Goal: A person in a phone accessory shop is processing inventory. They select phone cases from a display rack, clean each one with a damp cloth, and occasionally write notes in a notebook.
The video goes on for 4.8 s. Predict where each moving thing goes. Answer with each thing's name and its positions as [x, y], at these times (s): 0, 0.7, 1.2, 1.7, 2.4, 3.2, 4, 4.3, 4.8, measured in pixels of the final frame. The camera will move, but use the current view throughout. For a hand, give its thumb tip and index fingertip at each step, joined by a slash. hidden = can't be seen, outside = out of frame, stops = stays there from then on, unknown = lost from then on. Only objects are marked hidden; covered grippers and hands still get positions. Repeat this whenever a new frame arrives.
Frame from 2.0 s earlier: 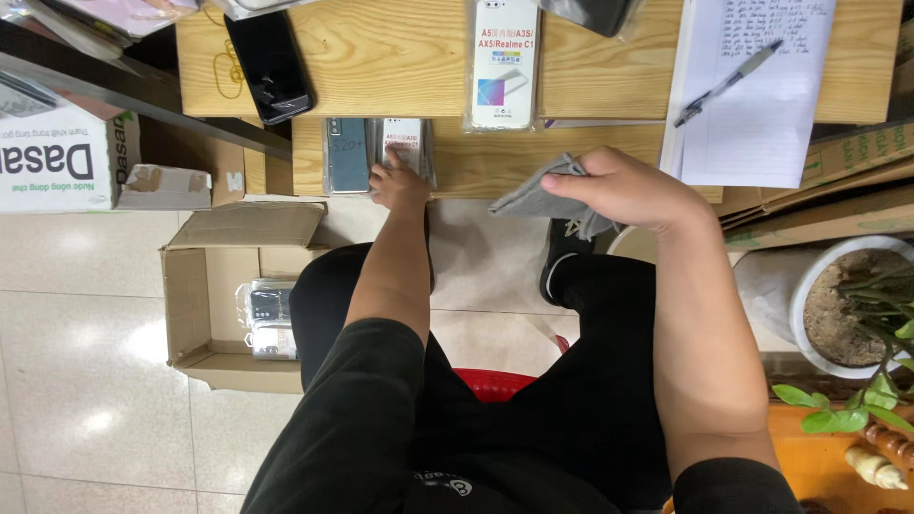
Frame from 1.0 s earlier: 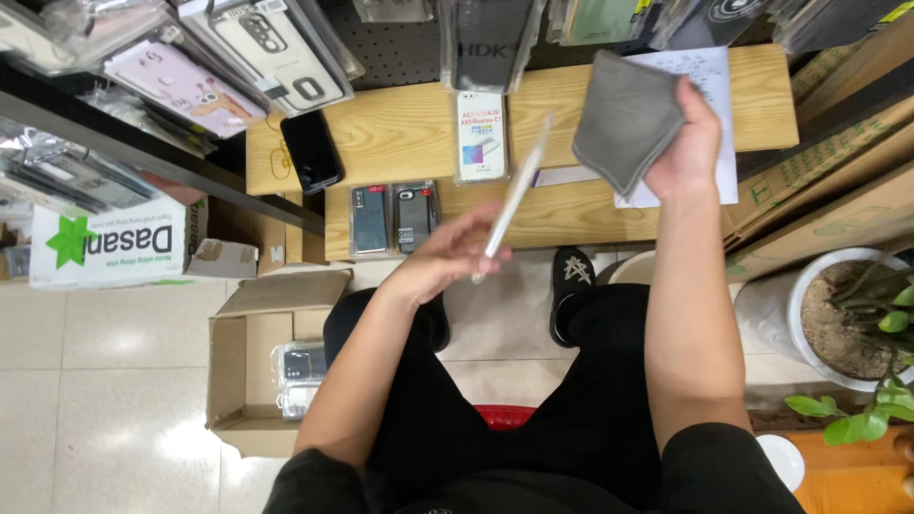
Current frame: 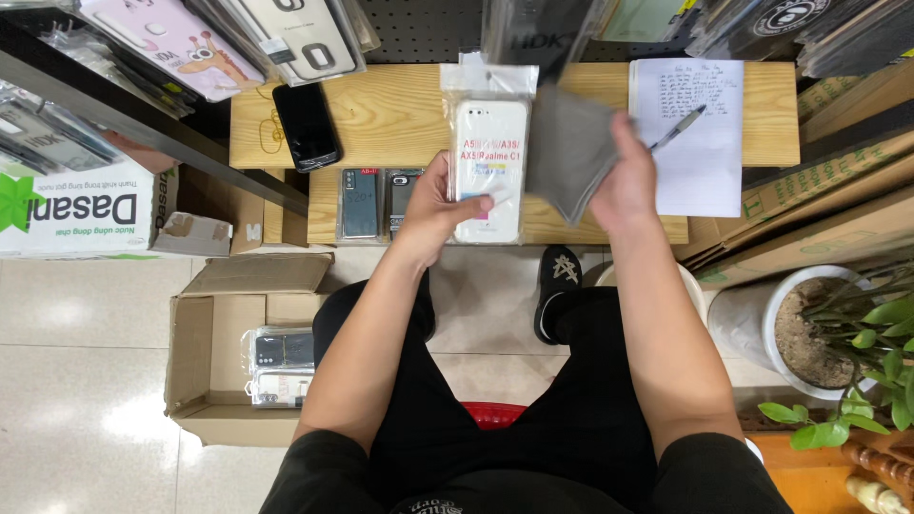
clear phone case in plastic packet: [488, 160] [515, 176] [514, 183] [522, 187] [435, 131] [498, 182] [394, 139] [450, 144] [446, 151]
grey cleaning cloth: [571, 151] [541, 140] [521, 161] [530, 161] [469, 210] [504, 176] [494, 225] [541, 186] [540, 184]
left hand: [498, 211]/[478, 172] [519, 203]/[523, 172] [499, 196]/[513, 176] [503, 189]/[533, 196] [401, 148]/[455, 127] [458, 170]/[508, 160] [353, 141]/[385, 100] [489, 176]/[481, 153] [490, 173]/[479, 152]
right hand: [618, 118]/[593, 120] [524, 184]/[526, 134] [486, 224]/[481, 166] [499, 213]/[499, 147] [458, 281]/[432, 244] [476, 231]/[470, 174] [543, 193]/[500, 201] [570, 160]/[550, 156] [540, 185]/[533, 166]

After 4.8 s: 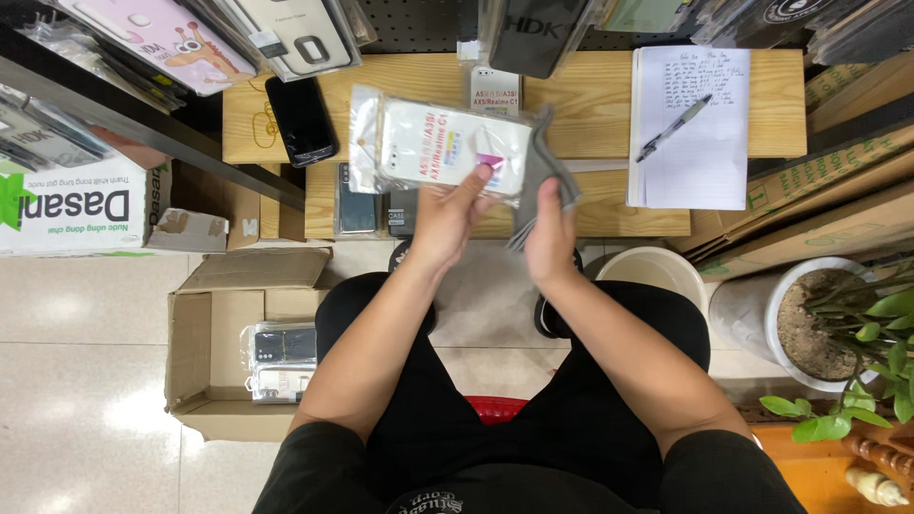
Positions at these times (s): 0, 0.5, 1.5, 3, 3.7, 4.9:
clear phone case in plastic packet: [446, 146] [394, 135] [476, 171] [462, 140] [431, 128] [453, 131]
grey cleaning cloth: [543, 178] [487, 224] [569, 156] [511, 200] [546, 189] [560, 160]
left hand: [491, 168]/[479, 146] [440, 144]/[435, 127] [519, 198]/[508, 178] [480, 176]/[458, 131] [451, 152]/[430, 130] [443, 144]/[460, 131]
right hand: [542, 180]/[535, 159] [498, 233]/[497, 211] [591, 168]/[573, 120] [508, 226]/[489, 176] [548, 218]/[538, 166] [558, 191]/[547, 137]

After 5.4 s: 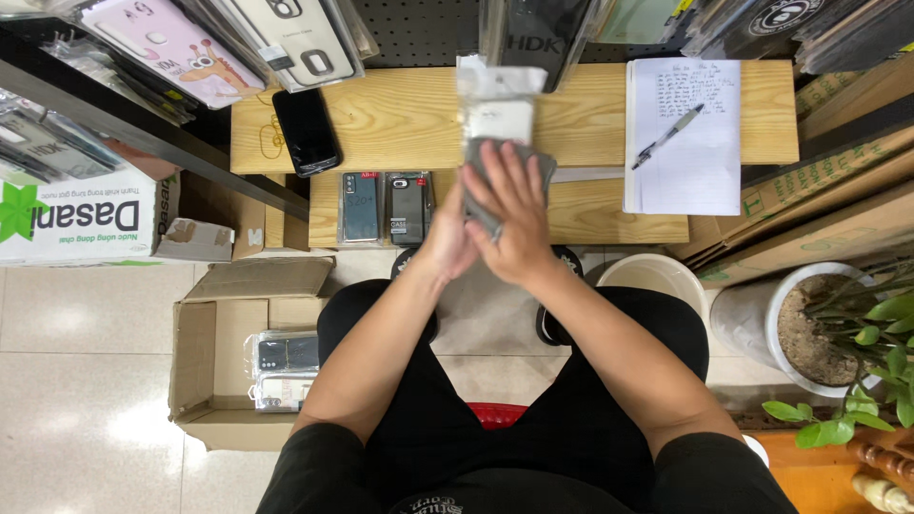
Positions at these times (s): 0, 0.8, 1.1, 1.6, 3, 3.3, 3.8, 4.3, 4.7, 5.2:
clear phone case in plastic packet: [498, 143] [515, 179] [484, 152] [515, 199] [506, 194] [517, 191] [431, 136] [507, 197] [531, 209] [492, 221]
grey cleaning cloth: [506, 180] [578, 156] [484, 215] [542, 167] [522, 187] [559, 175] [474, 251] [530, 192] [563, 173] [530, 191]
left hand: [466, 161]/[514, 163] [492, 189]/[526, 186] [458, 174]/[486, 180] [517, 209]/[533, 189] [503, 196]/[498, 154] [508, 193]/[500, 152] [425, 149]/[399, 116] [503, 207]/[490, 159] [522, 216]/[523, 168] [500, 218]/[510, 189]
right hand: [466, 224]/[463, 171] [599, 145]/[579, 132] [462, 264]/[458, 209] [528, 198]/[530, 140] [527, 221]/[505, 167] [587, 180]/[559, 134] [488, 261]/[466, 218] [544, 219]/[510, 170] [591, 193]/[557, 139] [556, 208]/[517, 153]

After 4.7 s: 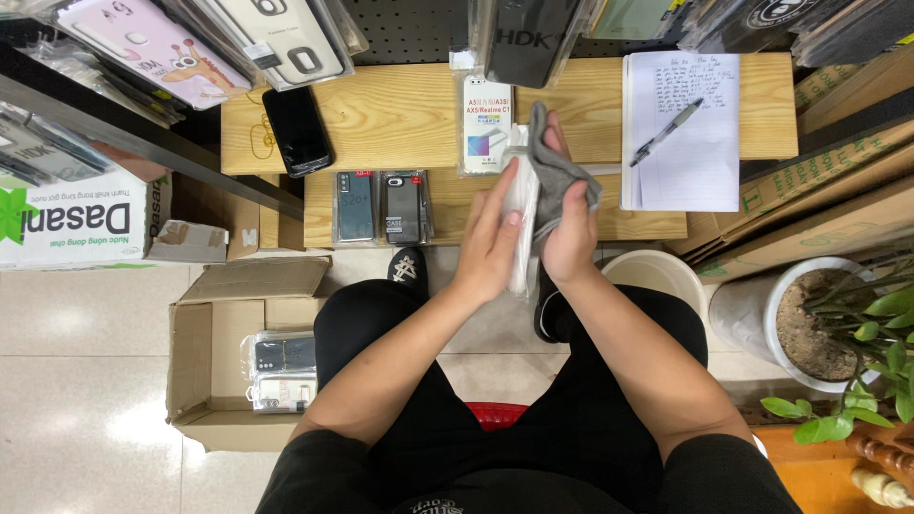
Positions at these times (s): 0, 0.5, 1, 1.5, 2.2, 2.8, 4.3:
clear phone case in plastic packet: [523, 208] [484, 219] [476, 225] [474, 224] [484, 246] stops
grey cleaning cloth: [554, 171] [520, 190] [495, 181] [509, 180] [492, 174] [490, 181] [538, 183]
left hand: [513, 216]/[514, 166] [492, 216]/[502, 187] [483, 219]/[500, 208] [485, 219]/[497, 200] [490, 229]/[504, 199] [489, 231]/[498, 198] [489, 235]/[496, 160]
right hand: [582, 192]/[547, 136] [547, 208]/[507, 152] [495, 226]/[478, 178] [517, 205]/[494, 172] [492, 237]/[468, 186] [483, 239]/[462, 195] [539, 194]/[529, 167]

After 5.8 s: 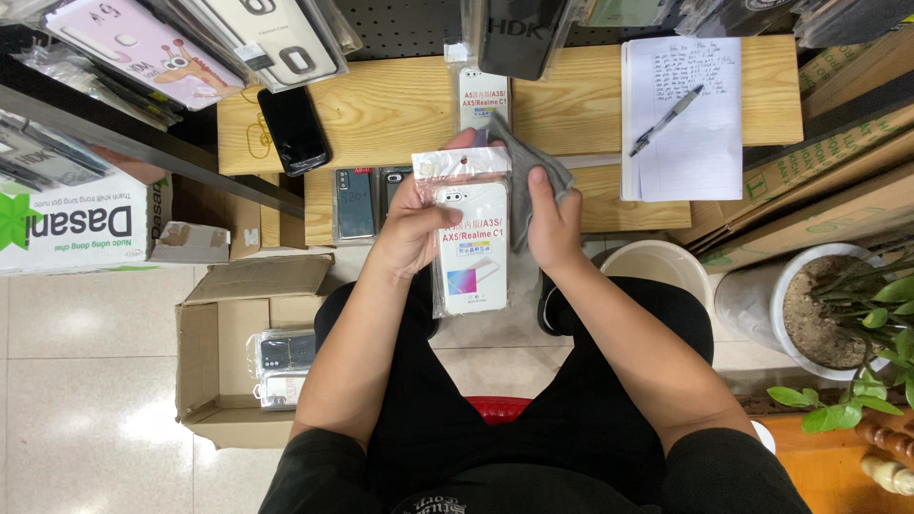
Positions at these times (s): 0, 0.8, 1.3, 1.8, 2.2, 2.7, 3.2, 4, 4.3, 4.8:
clear phone case in plastic packet: [470, 236] [472, 189] [458, 145] [512, 200] [537, 202] [446, 131] [509, 172] [426, 119] [476, 147] [492, 156]
grey cleaning cloth: [531, 174] [525, 180] [462, 225] [526, 159] [572, 135] [460, 217] [521, 146] [489, 201] [519, 168] [570, 150]
left hand: [466, 225]/[470, 139] [482, 187]/[485, 170] [418, 149]/[487, 154] [515, 203]/[542, 199] [532, 250]/[537, 187] [412, 159]/[463, 148] [496, 191]/[530, 193] [432, 159]/[411, 124] [474, 184]/[459, 134] [479, 198]/[474, 149]
right hand: [539, 171]/[524, 205] [567, 153]/[530, 144] [427, 285]/[415, 230] [506, 192]/[510, 131] [595, 135]/[553, 120] [433, 268]/[420, 215] [501, 180]/[500, 122] [489, 235]/[477, 183] [518, 199]/[501, 151] [595, 127]/[611, 128]

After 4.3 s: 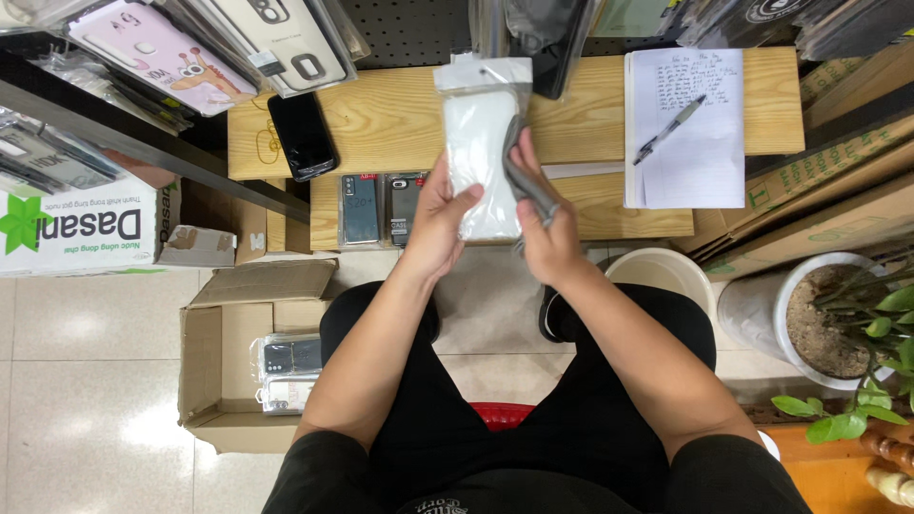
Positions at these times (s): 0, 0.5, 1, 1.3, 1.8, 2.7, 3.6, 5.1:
clear phone case in plastic packet: [483, 154] [497, 163] [476, 156] [514, 186] [441, 154] [490, 173] [483, 156] [456, 150]
grey cleaning cloth: [526, 174] [575, 157] [525, 177] [570, 154] [534, 177] [531, 192] [483, 224] [465, 221]
left hand: [480, 190]/[466, 141] [484, 204]/[481, 156] [480, 194]/[468, 143] [515, 228]/[515, 186] [426, 164]/[458, 133] [495, 198]/[486, 145] [463, 175]/[474, 135] [420, 160]/[484, 156]
right hand: [524, 204]/[508, 158] [600, 135]/[615, 136] [527, 204]/[505, 160] [576, 164]/[557, 120] [535, 206]/[528, 161] [534, 208]/[521, 149] [496, 282]/[457, 230] [436, 276]/[427, 220]

